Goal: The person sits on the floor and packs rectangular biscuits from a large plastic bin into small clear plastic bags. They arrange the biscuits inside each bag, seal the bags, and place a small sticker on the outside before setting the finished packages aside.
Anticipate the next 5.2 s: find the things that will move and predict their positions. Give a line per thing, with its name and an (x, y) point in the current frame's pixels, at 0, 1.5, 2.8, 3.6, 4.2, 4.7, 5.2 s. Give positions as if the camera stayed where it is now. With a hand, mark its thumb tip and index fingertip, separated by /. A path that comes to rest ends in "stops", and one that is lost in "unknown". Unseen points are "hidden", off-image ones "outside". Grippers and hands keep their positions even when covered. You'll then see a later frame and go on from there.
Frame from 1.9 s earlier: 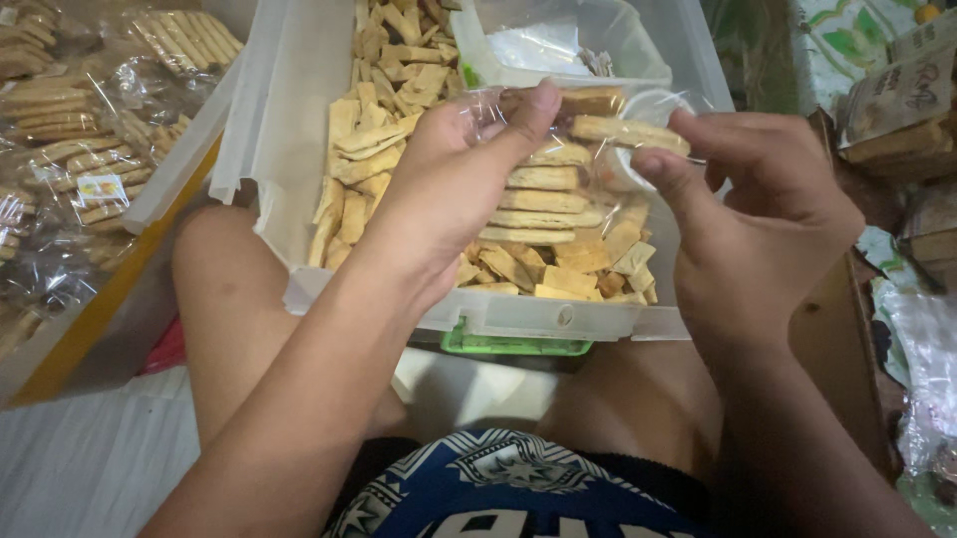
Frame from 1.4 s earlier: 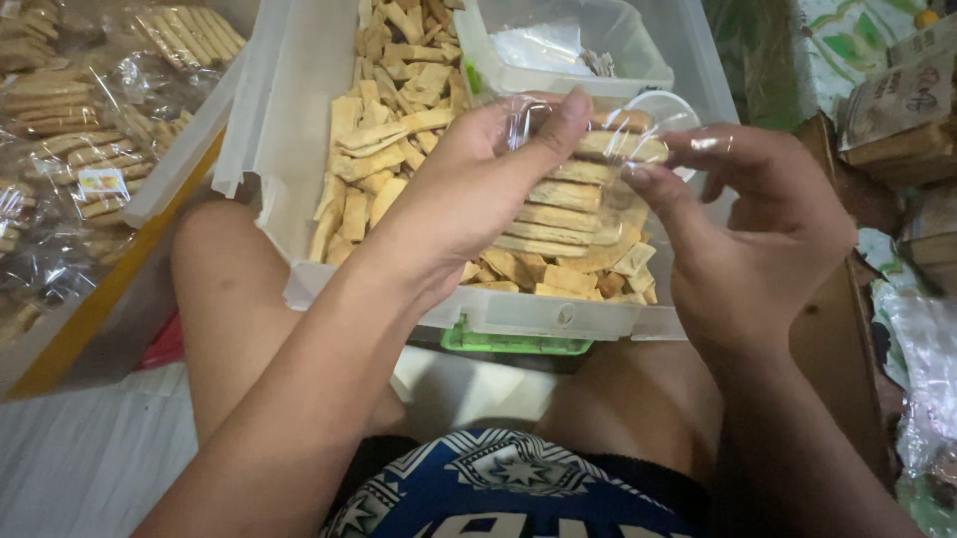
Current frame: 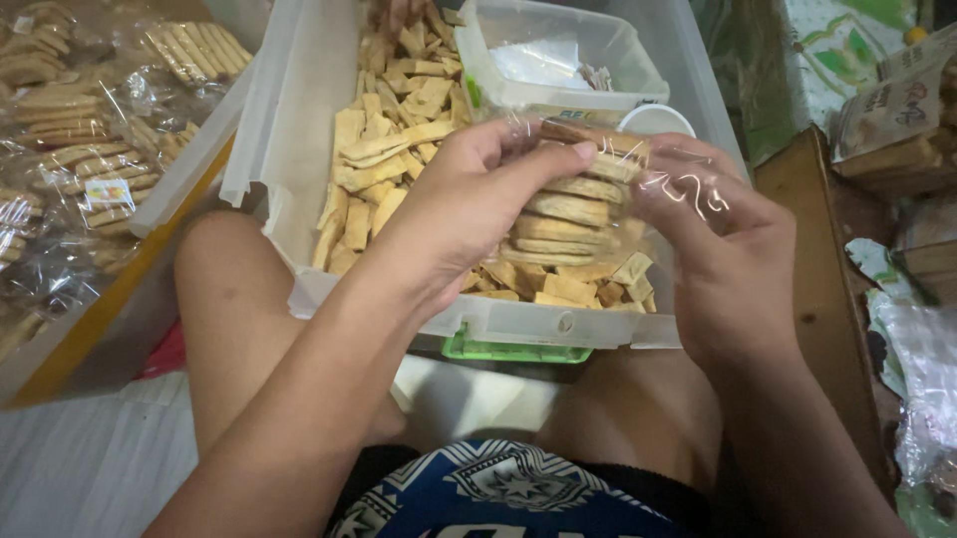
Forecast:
clear bag of stacked biscuits: (577, 194) (582, 171) (589, 175) (586, 165) (582, 164) (551, 131) (504, 100)
thick pale biscuit: (601, 164) (590, 137) (600, 139) (596, 123) (594, 126) (555, 92) hidden
left hand: (581, 152)/(589, 143) (594, 166)/(583, 126) (588, 179)/(575, 175) (589, 163)/(582, 167) (578, 159)/(570, 169) (553, 125)/(548, 131) (498, 81)/(497, 76)
right hand: (643, 192)/(636, 173) (628, 176)/(618, 171) (635, 182)/(624, 171) (643, 188)/(633, 170) (625, 194)/(627, 178) (625, 143)/(613, 134) (508, 272)/(476, 256)

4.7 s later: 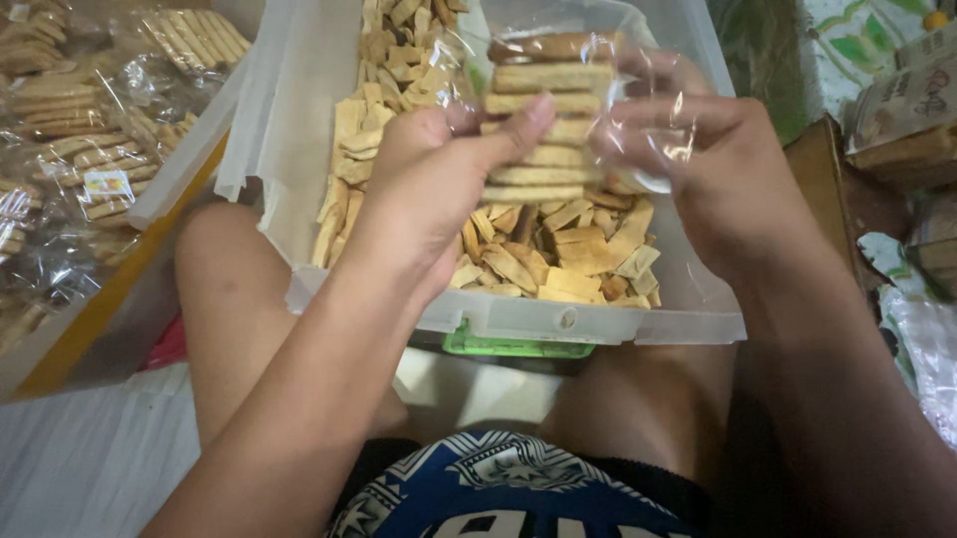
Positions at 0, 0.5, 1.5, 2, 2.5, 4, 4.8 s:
clear bag of stacked biscuits: (547, 120) (497, 87) (516, 92) (547, 110) (584, 137) (500, 89) (463, 84)
thin flat biscuit: hidden hidden (641, 107) (801, 91) (691, 131) hidden hidden
left hand: (548, 113)/(545, 119) (490, 67)/(490, 62) (511, 72)/(511, 97) (536, 94)/(543, 112) (565, 121)/(578, 137) (492, 61)/(498, 68) (442, 48)/(449, 44)
right hand: (624, 130)/(612, 121) (507, 265)/(473, 248) (641, 122)/(642, 116) (784, 120)/(773, 121) (668, 164)/(677, 141) (589, 249)/(584, 235) (526, 136)/(521, 157)

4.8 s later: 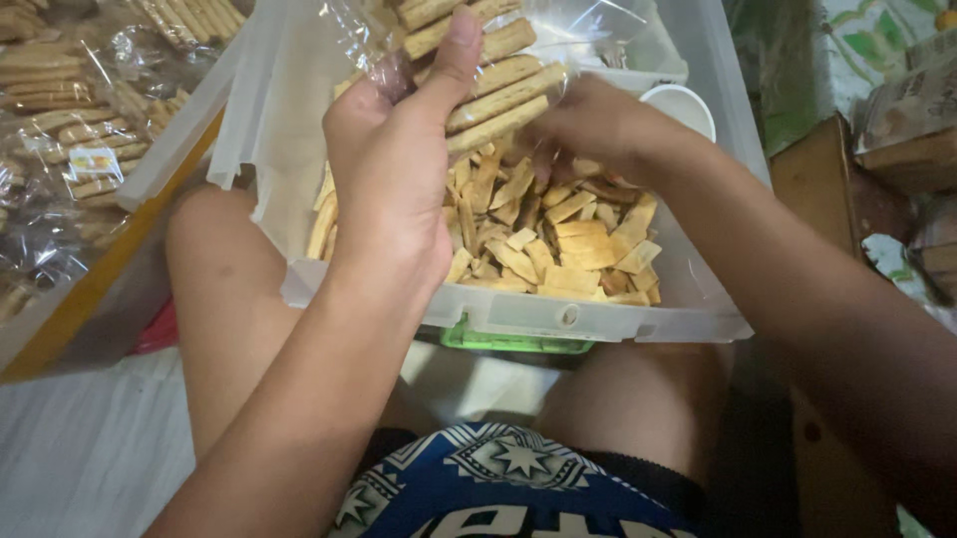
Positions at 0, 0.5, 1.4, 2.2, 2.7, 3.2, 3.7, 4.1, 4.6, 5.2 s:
clear bag of stacked biscuits: (481, 67) (491, 68) (497, 75) (496, 75) (495, 69) (505, 75) (507, 77) (513, 78) (527, 84) (574, 101)
thin flat biscuit: hidden hidden hidden hidden hidden hidden hidden hidden (663, 139) (676, 100)
left hand: (464, 28)/(468, 24) (468, 30)/(474, 30) (481, 29)/(490, 37) (481, 38)/(486, 43) (473, 33)/(486, 45) (480, 31)/(497, 39) (485, 36)/(497, 44) (494, 42)/(503, 55) (515, 51)/(524, 52) (565, 90)/(572, 84)
right hand: (537, 124)/(531, 147) (525, 203)/(504, 176) (495, 274)/(472, 252) (533, 232)/(505, 197) (547, 159)/(530, 133) (566, 272)/(536, 245) (591, 276)/(619, 282) (606, 301)/(594, 275) (679, 147)/(678, 131) (720, 117)/(723, 99)

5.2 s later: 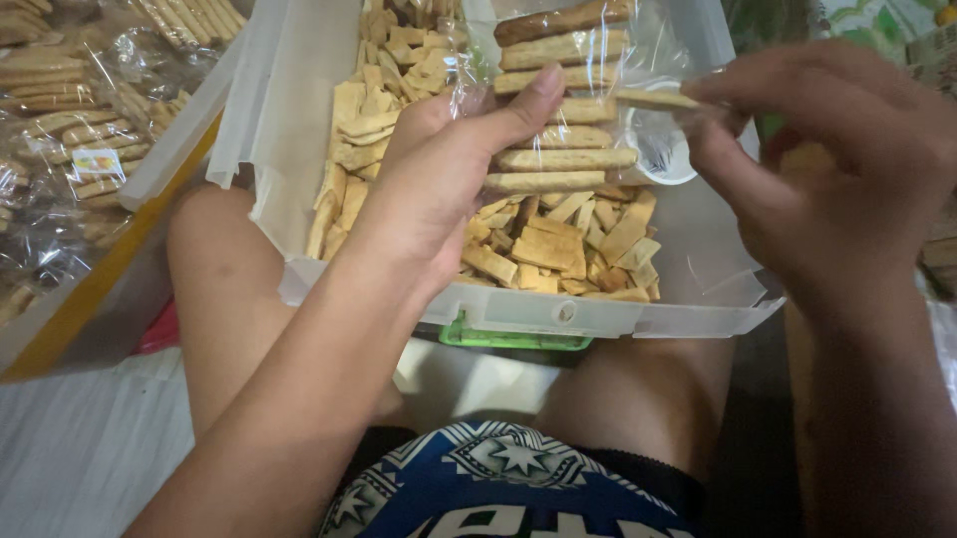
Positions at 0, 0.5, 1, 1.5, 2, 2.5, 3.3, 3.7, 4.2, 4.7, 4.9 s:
clear bag of stacked biscuits: (561, 102) (566, 108) (585, 121) (610, 129) (594, 138) (583, 160) (614, 179) (610, 186) (549, 147) (555, 140) (562, 141)
thin flat biscuit: (661, 99) (671, 105) (635, 124) (656, 132) (626, 139) (598, 166) (609, 173) (602, 186) hidden hidden hidden
left hand: (550, 91)/(559, 86) (556, 91)/(566, 89) (574, 111)/(570, 136) (606, 109)/(598, 145) (547, 27)/(590, 82) (541, 34)/(508, 157) (599, 23)/(573, 159) (598, 59)/(581, 170) (557, 133)/(536, 122) (553, 122)/(544, 107) (564, 123)/(546, 105)
right hand: (704, 115)/(706, 97) (740, 134)/(736, 112) (694, 158)/(704, 136) (727, 174)/(725, 141) (668, 157)/(681, 129) (664, 194)/(665, 166) (656, 175)/(678, 173) (641, 208)/(662, 193) (633, 177)/(624, 133) (654, 135)/(661, 120) (670, 131)/(671, 131)

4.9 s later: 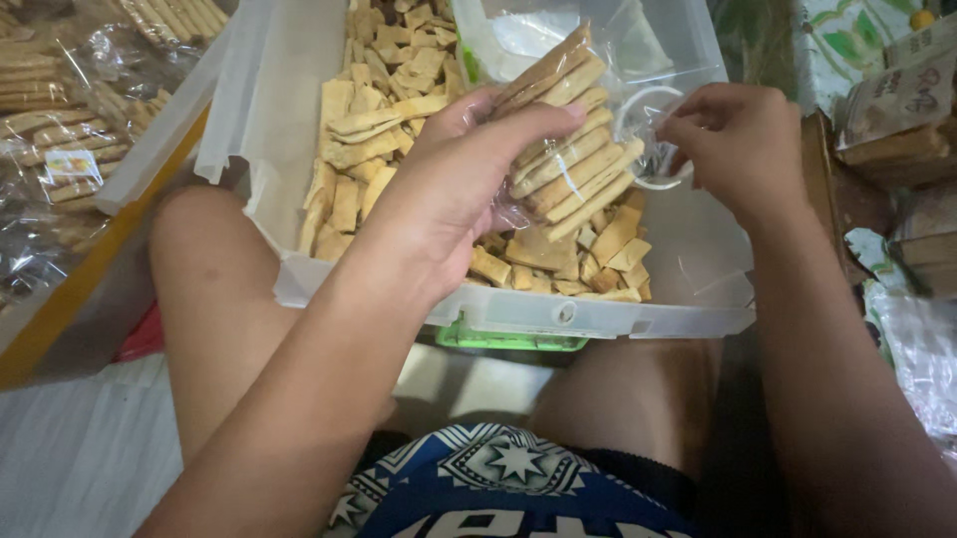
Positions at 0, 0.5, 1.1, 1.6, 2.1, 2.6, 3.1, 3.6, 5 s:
clear bag of stacked biscuits: (568, 138) (571, 142) (559, 145) (574, 146) (591, 138) (587, 151) (570, 141) (579, 150) (612, 209)
small white and yellow sticker: hidden (655, 144) (662, 136) (765, 51) (695, 126) (642, 146) (614, 135) (623, 142) (586, 265)
left hand: (572, 119)/(551, 101) (574, 119)/(559, 106) (563, 123)/(556, 107) (577, 127)/(559, 112) (602, 143)/(578, 116) (599, 144)/(572, 119) (610, 144)/(571, 95) (615, 149)/(601, 107) (645, 218)/(643, 189)
right hand: (669, 129)/(669, 129) (658, 149)/(666, 132) (669, 148)/(678, 115) (781, 69)/(764, 83) (728, 119)/(718, 130) (667, 146)/(667, 158) (644, 159)/(643, 143) (642, 159)/(654, 134) (658, 229)/(629, 181)

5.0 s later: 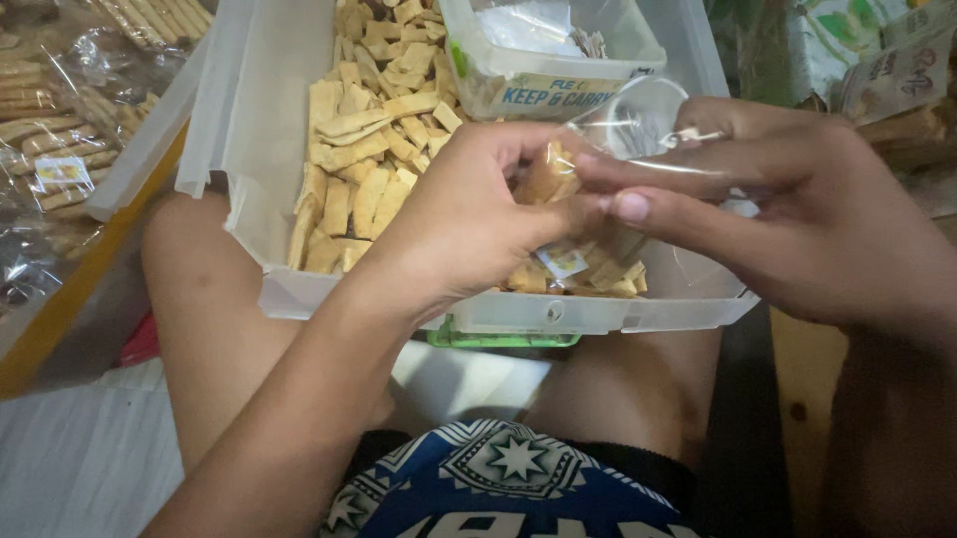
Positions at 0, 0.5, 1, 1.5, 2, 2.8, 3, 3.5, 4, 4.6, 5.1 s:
small white and yellow sticker: (562, 260) (575, 253) (580, 239) (584, 233) (582, 233) hidden hidden hidden hidden hidden hidden
empty clear plastic bag: hidden hidden hidden hidden hidden hidden hidden hidden (666, 112) (629, 63) (609, 108)
left hand: (618, 210)/(618, 180) (614, 190)/(602, 166) (605, 176)/(611, 159) (604, 160)/(612, 154) (606, 153)/(595, 141) (240, 114)/(216, 118) (230, 174)/(205, 176) (239, 108)/(198, 97) (670, 156)/(646, 105) (602, 122)/(597, 145) (591, 131)/(577, 170)
right hand: (634, 221)/(603, 173) (615, 295)/(590, 153) (553, 302)/(548, 126) (556, 293)/(556, 135) (580, 274)/(577, 148) (722, 131)/(733, 111) (822, 236)/(838, 243) (888, 258)/(891, 267) (724, 73)/(702, 61) (739, 5)/outside (688, 21)/outside

